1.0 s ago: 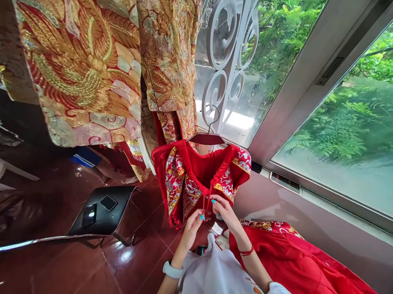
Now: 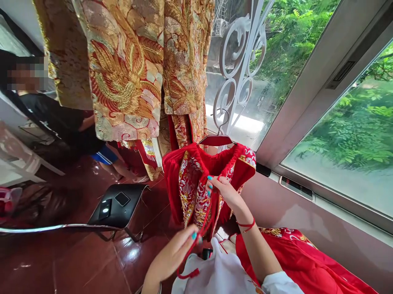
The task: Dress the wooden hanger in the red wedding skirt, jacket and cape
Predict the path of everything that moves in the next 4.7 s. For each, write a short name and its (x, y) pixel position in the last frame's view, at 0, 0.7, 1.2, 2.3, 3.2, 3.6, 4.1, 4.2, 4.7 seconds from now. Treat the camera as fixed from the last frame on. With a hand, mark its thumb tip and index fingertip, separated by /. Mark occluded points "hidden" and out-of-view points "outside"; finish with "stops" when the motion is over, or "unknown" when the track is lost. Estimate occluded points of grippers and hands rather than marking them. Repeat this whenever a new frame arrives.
left hand: (193, 227)/(197, 221) (179, 164)/(179, 164) unknown
right hand: (207, 177)/(210, 190) (245, 158)/(244, 143) (253, 156)/(245, 152) (248, 150)/(244, 153) (253, 166)/(246, 150) (250, 168)/(244, 155) (248, 167)/(246, 155) (249, 171)/(251, 156) (209, 175)/(208, 182)

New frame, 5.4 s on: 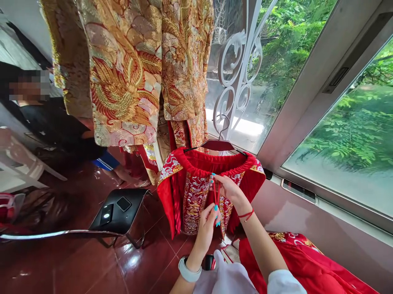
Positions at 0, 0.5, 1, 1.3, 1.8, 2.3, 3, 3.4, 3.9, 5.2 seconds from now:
red embroidered wedding skirt: (209, 189) (212, 191) (213, 196) (212, 197) (212, 193) stops
left hand: (217, 207)/(215, 222) (215, 217)/(214, 225) (218, 211)/(214, 223) (220, 219)/(216, 230) (218, 190)/(215, 189) (214, 192)/(208, 201) (219, 196)/(220, 202) (217, 201)/(218, 208) (186, 186)/(175, 173) (222, 190)/(219, 199)
right hand: (211, 175)/(213, 179) (206, 172)/(214, 178) (205, 170)/(212, 171) (207, 172)/(215, 169) (207, 169)/(217, 174) (210, 169)/(217, 174) (212, 158)/(214, 162) (208, 161)/(214, 164) (208, 165)/(215, 168) (210, 165)/(218, 166)

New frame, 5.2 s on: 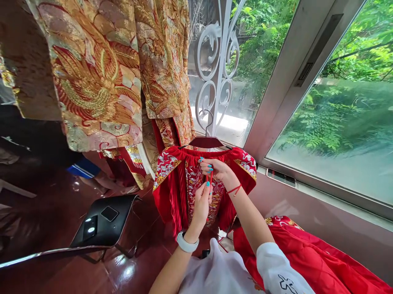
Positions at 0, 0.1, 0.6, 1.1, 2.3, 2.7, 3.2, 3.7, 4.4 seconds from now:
left hand: (211, 182)/(210, 192) (211, 182)/(210, 192) (204, 184)/(204, 195) (210, 186)/(199, 198) (198, 185)/(198, 186) (164, 189)/(166, 188) (211, 170)/(212, 175) (208, 167)/(211, 161) (117, 179)/(93, 201)
right hand: (199, 160)/(207, 161) (197, 157)/(205, 157) (207, 176)/(206, 173) (204, 179)/(195, 173) (214, 175)/(208, 178) (220, 172)/(213, 178) (217, 175)/(210, 179) (215, 175)/(208, 177) (221, 171)/(216, 178)

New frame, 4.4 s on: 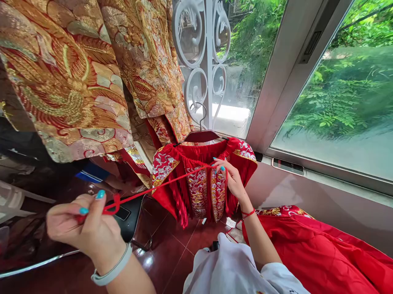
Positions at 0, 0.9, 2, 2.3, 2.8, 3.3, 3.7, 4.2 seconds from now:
left hand: (109, 187)/(87, 211) (179, 176)/(174, 176) (197, 157)/(204, 156) (200, 157)/(200, 152) (193, 163)/(201, 156) (202, 167)/(202, 171) (188, 164)/(186, 170) (200, 163)/(203, 154)
right hand: (221, 167)/(216, 174) (224, 160)/(219, 165) (230, 165)/(227, 163) (202, 164)/(204, 163) (216, 157)/(212, 154) (217, 158)/(209, 154) (220, 154)/(216, 153) (214, 145)/(211, 149)

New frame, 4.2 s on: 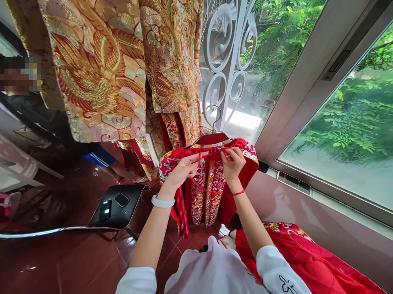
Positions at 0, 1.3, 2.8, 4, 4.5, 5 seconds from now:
red embroidered wedding skirt: (207, 182) (207, 182) (206, 183) (203, 193) (207, 192) (209, 190)
left hand: (206, 165)/(209, 157) (197, 163)/(202, 163) (197, 178)/(200, 173) (196, 174)/(197, 170) unknown
right hand: (222, 150)/(218, 153) (226, 156)/(218, 157) (225, 181)/(221, 174) (231, 163)/(230, 163) (236, 169)/(231, 166) (231, 164)/(231, 163)

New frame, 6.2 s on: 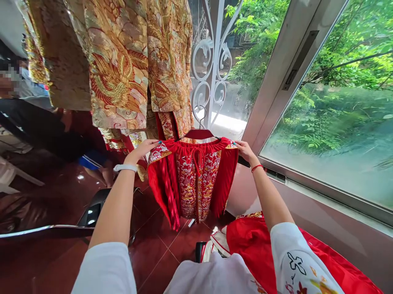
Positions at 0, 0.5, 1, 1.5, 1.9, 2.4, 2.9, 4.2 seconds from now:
left hand: (163, 143)/(162, 146) (161, 149)/(164, 141) (161, 146)/(164, 144) (188, 166)/(186, 163) (171, 165)/(168, 161) unknown
right hand: (232, 144)/(229, 144) (231, 148)/(228, 145) (236, 140)/(230, 148) (216, 167)/(217, 165) (230, 161)/(230, 163) (220, 170)/(219, 170) (232, 165)/(232, 161) (221, 141)/(223, 131)

